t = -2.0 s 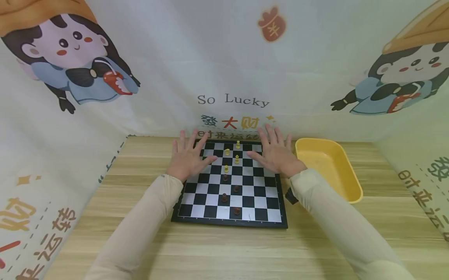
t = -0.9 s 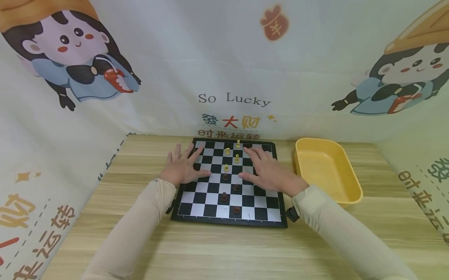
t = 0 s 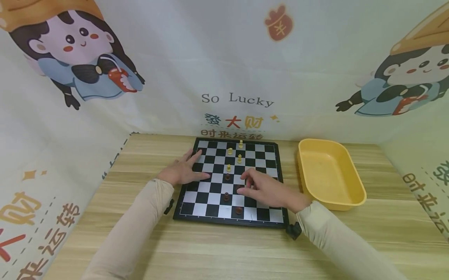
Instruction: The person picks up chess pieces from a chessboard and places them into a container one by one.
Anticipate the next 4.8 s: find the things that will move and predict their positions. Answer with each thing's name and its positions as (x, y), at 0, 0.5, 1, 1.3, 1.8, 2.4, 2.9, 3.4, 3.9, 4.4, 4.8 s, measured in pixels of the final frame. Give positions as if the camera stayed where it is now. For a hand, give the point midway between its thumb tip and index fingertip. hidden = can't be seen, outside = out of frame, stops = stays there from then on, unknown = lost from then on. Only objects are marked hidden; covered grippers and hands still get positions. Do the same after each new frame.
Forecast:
dark brown chess piece: (239, 211) (239, 211) (239, 211) (238, 210) (238, 209) (238, 207) (237, 206) (238, 198) hidden hidden hidden
right hand: (233, 181) (231, 197) (232, 205) (231, 206) (231, 207) (231, 203) (229, 203) (231, 195) (236, 186) (247, 177) (258, 169)

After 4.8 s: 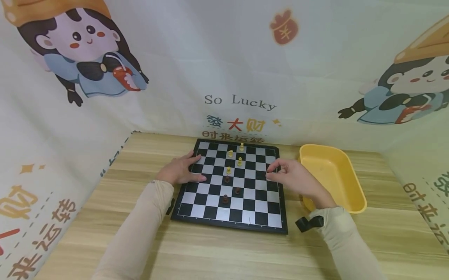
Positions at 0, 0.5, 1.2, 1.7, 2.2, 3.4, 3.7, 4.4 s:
right hand: (259, 172) (274, 164) (293, 152) (301, 147) (301, 149) (301, 156) (302, 156) (285, 152)

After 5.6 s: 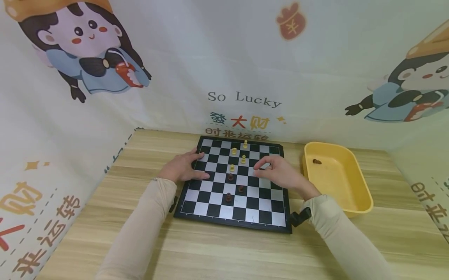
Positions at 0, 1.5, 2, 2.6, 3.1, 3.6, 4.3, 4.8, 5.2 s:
right hand: (247, 170) (232, 186) (233, 186) (232, 187) (239, 181) (252, 170) (270, 157) (288, 148) (299, 143)

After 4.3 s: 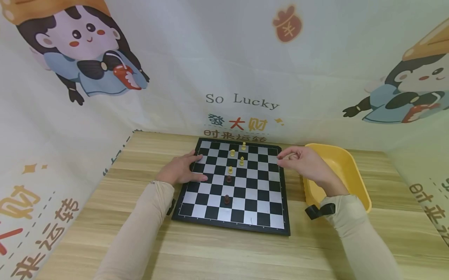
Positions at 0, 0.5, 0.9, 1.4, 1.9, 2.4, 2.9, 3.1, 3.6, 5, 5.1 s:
right hand: (268, 159) (286, 150) (297, 145) (303, 145) (301, 149) (299, 156) (298, 155) (299, 155) (296, 150) (247, 168) (244, 170)

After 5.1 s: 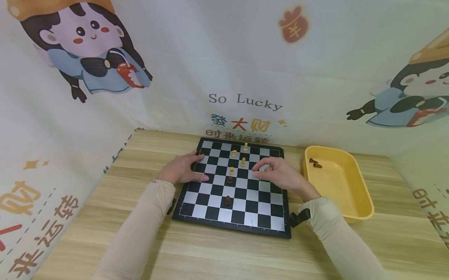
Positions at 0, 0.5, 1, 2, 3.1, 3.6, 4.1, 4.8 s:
dark brown chess piece: (228, 201) (228, 201) (228, 201) (228, 201) (228, 199) (231, 195) (244, 183) (262, 165)
right hand: (246, 171) (229, 181) (221, 192) (221, 197) (221, 197) (225, 195) (236, 183) (253, 168)

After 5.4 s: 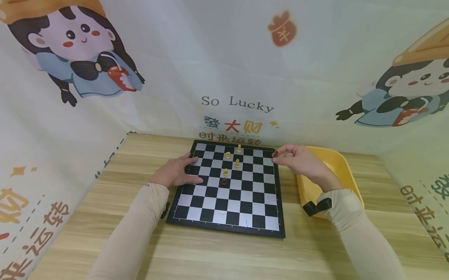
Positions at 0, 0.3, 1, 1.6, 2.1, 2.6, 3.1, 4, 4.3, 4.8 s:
dark brown chess piece: (275, 154) (286, 149) (305, 144) (310, 148) (309, 154) (308, 159) (307, 163) (310, 166) hidden hidden
right hand: (265, 158) (274, 154) (291, 148) (296, 152) (295, 156) (295, 162) (294, 161) (288, 150) (284, 149) (268, 150)

